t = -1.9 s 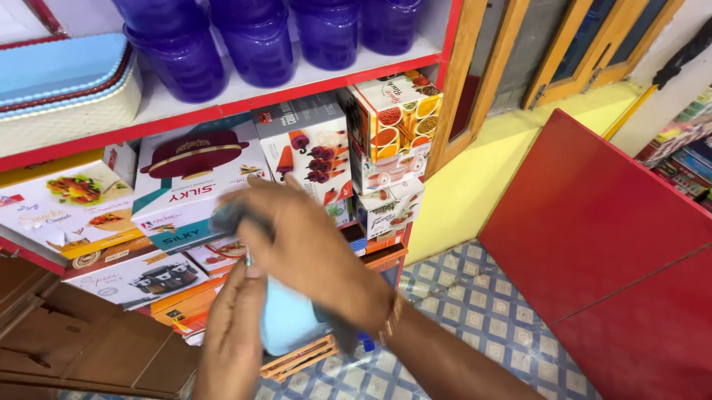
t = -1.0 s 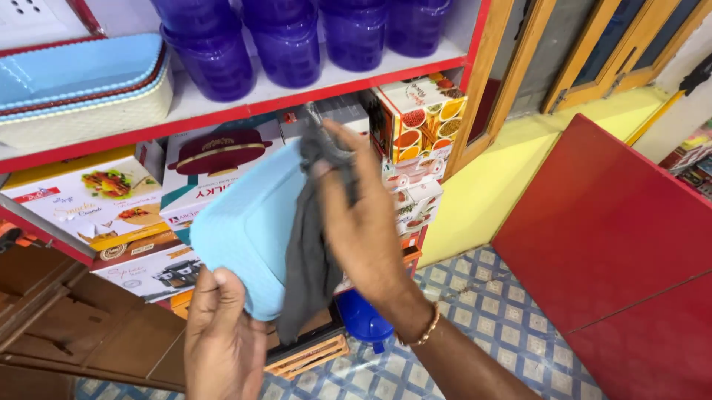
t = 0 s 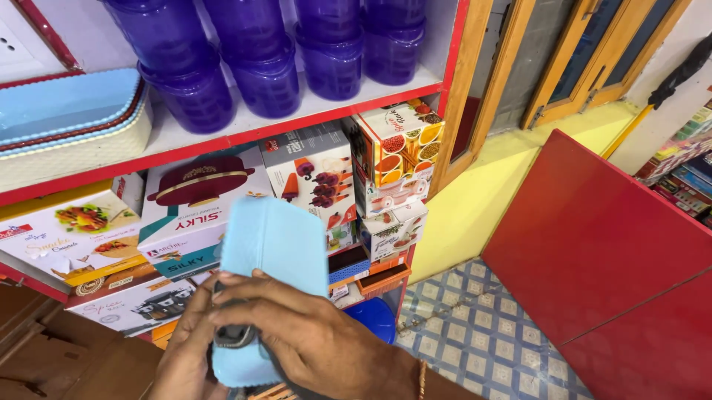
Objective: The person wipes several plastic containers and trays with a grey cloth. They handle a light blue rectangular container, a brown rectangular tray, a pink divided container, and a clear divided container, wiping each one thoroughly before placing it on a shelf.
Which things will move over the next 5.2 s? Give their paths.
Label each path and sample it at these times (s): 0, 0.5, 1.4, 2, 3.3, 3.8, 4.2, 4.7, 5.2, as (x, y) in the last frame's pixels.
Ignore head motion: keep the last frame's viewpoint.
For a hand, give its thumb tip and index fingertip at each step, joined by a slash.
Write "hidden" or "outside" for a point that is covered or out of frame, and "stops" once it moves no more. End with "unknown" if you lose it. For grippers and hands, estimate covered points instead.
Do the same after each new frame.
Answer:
grey cloth: (236, 331) (303, 286) (320, 234) (306, 231) (251, 222) outside outside outside outside
light blue plastic basket: (270, 283) (277, 308) (264, 266) (250, 274) (173, 251) (77, 235) (47, 123) (61, 96) (61, 110)
left hand: (216, 305)/(232, 273) (249, 310)/(269, 285) (215, 305)/(235, 269) (193, 291)/(217, 272) (22, 316)/outside outside outside outside (23, 136)/(10, 122)
right hand: (252, 330)/(213, 315) (300, 213)/(273, 188) (342, 205)/(331, 173) (334, 231)/(319, 181) (235, 266)/(235, 221) (43, 304)/outside (44, 188)/outside (67, 121)/(13, 77) (62, 152)/outside

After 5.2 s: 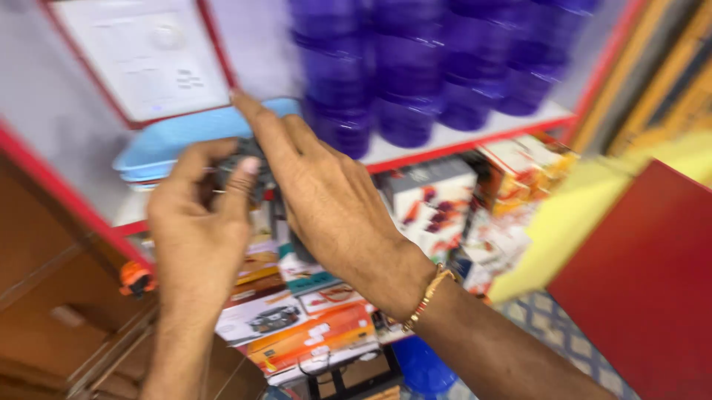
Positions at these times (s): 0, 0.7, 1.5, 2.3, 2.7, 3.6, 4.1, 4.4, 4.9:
grey cloth: (243, 172) outside outside outside outside (478, 232) (527, 214) (501, 257) (439, 262)
brown plastic basket tray: hidden outside outside outside outside (486, 271) (490, 258) (505, 261) (483, 342)
left hand: (254, 166)/(242, 154) outside outside outside outside (426, 273)/(438, 254) (423, 269)/(440, 260) (442, 288)/(446, 269) (433, 312)/(430, 299)
right hand: (301, 183)/(247, 97) outside outside outside outside (516, 258)/(503, 200) (540, 262)/(517, 212) (535, 301)/(500, 263) (470, 300)/(435, 263)

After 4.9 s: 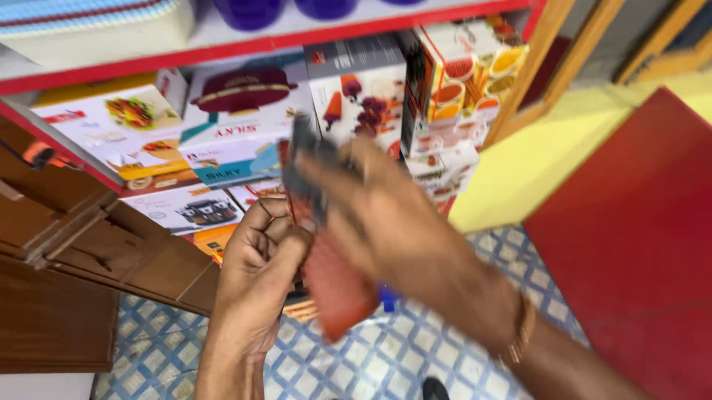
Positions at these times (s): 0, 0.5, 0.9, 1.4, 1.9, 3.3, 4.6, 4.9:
grey cloth: (309, 167) (326, 121) (325, 115) (321, 134) (315, 227) (350, 177) (369, 184) (335, 214)
brown plastic basket tray: (332, 261) (356, 249) (359, 257) (359, 258) (302, 184) (318, 231) (337, 234) (326, 257)
left hand: (308, 226)/(307, 211) (339, 233)/(340, 215) (338, 241)/(346, 221) (330, 231)/(334, 207) (290, 208)/(290, 185) (291, 224)/(303, 192) (324, 238)/(338, 215) (299, 230)/(316, 220)
right hand: (341, 215)/(305, 168) (357, 165)/(322, 113) (352, 162)/(327, 113) (361, 187)/(325, 127) (325, 274)/(301, 217) (339, 187)/(343, 154) (369, 208)/(354, 167) (346, 240)/(322, 199)

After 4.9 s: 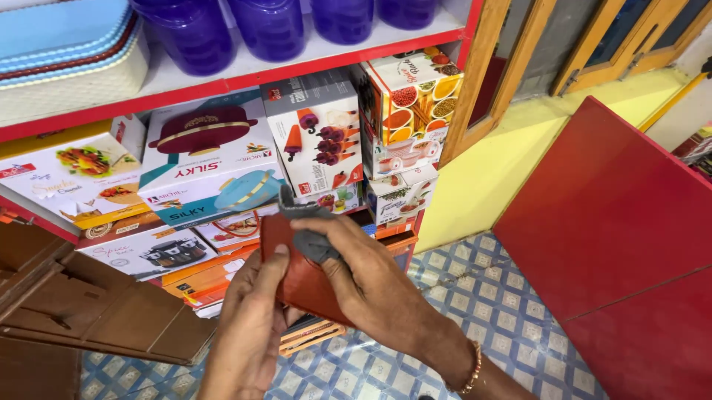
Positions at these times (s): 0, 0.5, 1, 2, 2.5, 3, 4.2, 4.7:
grey cloth: (311, 233) (278, 185) (264, 209) (271, 150) (280, 173) (256, 221) (300, 174) (293, 147)
brown plastic basket tray: (306, 272) (306, 266) (314, 241) (310, 235) (291, 237) (295, 205) (286, 245) (293, 197)
left hand: (280, 253)/(295, 244) (311, 263)/(315, 229) (320, 277)/(315, 243) (314, 281)/(309, 234) (308, 267)/(304, 218) (298, 264)/(296, 223) (263, 232)/(268, 212) (269, 266)/(271, 259)
right hand: (323, 255)/(298, 221) (290, 231)/(267, 187) (288, 240)/(264, 207) (276, 174)/(279, 160) (291, 209)/(290, 169) (284, 250)/(262, 213) (303, 197)/(309, 173) (312, 188)/(281, 157)

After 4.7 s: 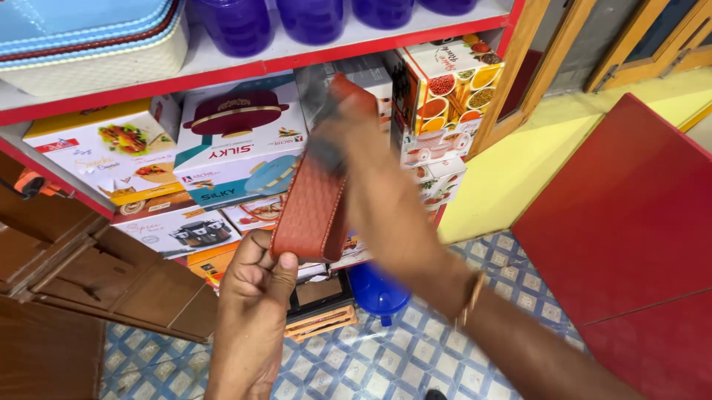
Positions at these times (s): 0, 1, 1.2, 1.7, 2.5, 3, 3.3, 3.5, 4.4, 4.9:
grey cloth: (325, 131) (345, 113) (326, 163) (319, 172) (308, 195) (306, 136) (291, 185) (271, 186) (269, 307) (266, 252)
brown plastic basket tray: (320, 183) (330, 176) (329, 221) (349, 266) (345, 277) (368, 272) (338, 273) (328, 292) (279, 215) (298, 184)
left hand: (294, 252)/(296, 245) (332, 255)/(322, 251) (261, 246)/(316, 216) (318, 222)/(341, 223) (318, 236)/(337, 216) (331, 239)/(353, 227) (300, 215)/(319, 212) (283, 225)/(295, 211) (234, 209)/(248, 209) (227, 229)/(249, 215)
right hand: (342, 175)/(312, 140) (355, 166)/(339, 124) (350, 208)/(324, 166) (351, 208)/(328, 167) (338, 231)/(306, 188) (332, 166)/(296, 133) (322, 232)/(287, 182) (312, 239)/(277, 185) (320, 329)/(283, 312) (328, 277)/(278, 245)

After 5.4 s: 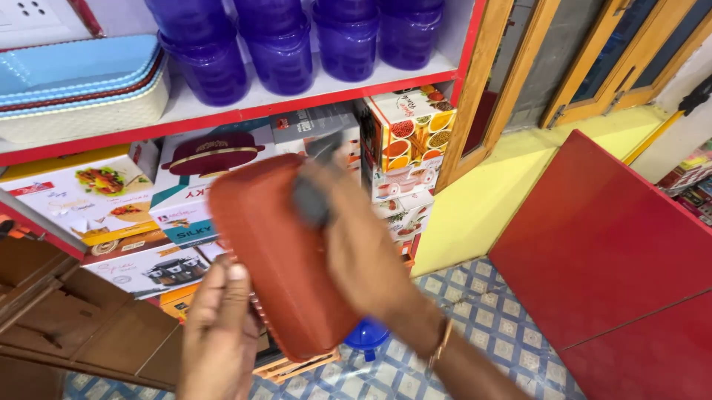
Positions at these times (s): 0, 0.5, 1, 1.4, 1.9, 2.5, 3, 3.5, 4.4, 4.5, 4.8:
grey cloth: (315, 189) (301, 196) (318, 160) (348, 148) (332, 190) (383, 206) (296, 228) (316, 247) (339, 240) (362, 229) (320, 216)
brown plastic basket tray: (284, 256) (291, 257) (320, 263) (309, 235) (298, 210) (312, 278) (321, 296) (326, 292) (328, 280) (339, 278) (322, 272)
left hand: (238, 266)/(257, 245) (269, 271)/(281, 249) (296, 276)/(310, 258) (267, 275)/(280, 267) (290, 264)/(297, 243) (268, 268)/(262, 251) (263, 252)/(262, 240) (267, 259)/(265, 250) (280, 247)/(279, 241) (285, 247)/(282, 238) (267, 241)/(278, 245)
right hand: (337, 219)/(300, 169) (326, 240)/(282, 175) (333, 182)/(300, 147) (360, 155)/(328, 133) (272, 228)/(324, 156) (355, 203)/(356, 205) (299, 265)/(307, 181) (327, 287)/(316, 244) (333, 270)/(334, 233) (348, 258)/(354, 215) (330, 259)/(316, 218)

